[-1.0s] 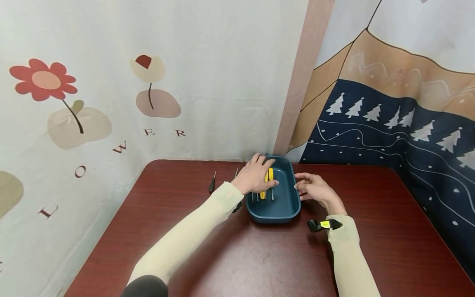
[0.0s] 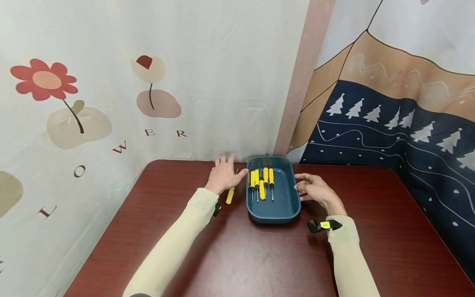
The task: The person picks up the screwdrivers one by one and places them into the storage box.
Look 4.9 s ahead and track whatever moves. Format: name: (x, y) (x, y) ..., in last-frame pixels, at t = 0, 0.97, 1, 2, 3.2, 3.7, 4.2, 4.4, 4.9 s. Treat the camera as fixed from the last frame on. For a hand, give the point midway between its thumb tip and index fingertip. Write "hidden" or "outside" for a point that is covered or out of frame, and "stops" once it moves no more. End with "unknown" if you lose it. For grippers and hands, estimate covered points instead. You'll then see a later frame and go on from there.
small black-handled screwdriver: hidden hidden hidden (216, 177) (222, 174) (230, 173) (238, 173) (242, 171) (252, 170)
left hand: (234, 162) (211, 179) (211, 180) (206, 186) (215, 176) (224, 173) (234, 171) (238, 169) (248, 169)

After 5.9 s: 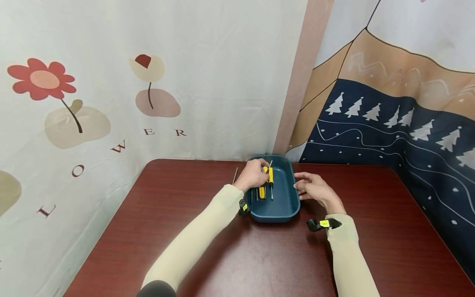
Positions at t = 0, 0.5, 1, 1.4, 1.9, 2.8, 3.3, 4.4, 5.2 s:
small black-handled screwdriver: (268, 169) (274, 170) hidden hidden hidden hidden hidden (273, 182) (273, 182)
left hand: (263, 171) (268, 173) (270, 178) (276, 179) (279, 182) (278, 181) (278, 179) (268, 161) (238, 161)

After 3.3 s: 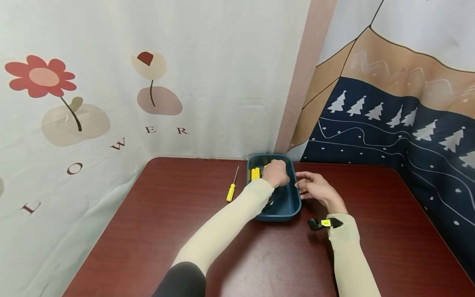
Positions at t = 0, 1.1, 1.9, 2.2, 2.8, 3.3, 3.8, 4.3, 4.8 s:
screwdriver with all-yellow handle: (233, 186) (233, 186) (233, 186) (233, 186) (222, 181) (223, 181) (224, 181) (223, 181) (225, 177)
left hand: (280, 178) (270, 161) (240, 160) (233, 163) (229, 177) (228, 179) (228, 180) (227, 179) (229, 173)

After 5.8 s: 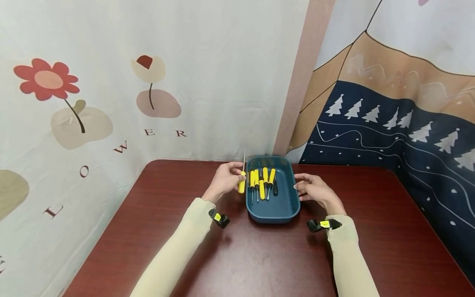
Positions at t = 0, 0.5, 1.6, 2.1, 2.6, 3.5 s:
screwdriver with all-yellow handle: (243, 173) (259, 176) (276, 180) (282, 185) (283, 191) (282, 198)
left hand: (238, 172) (254, 174) (272, 180) (276, 186) (280, 187) (281, 189)

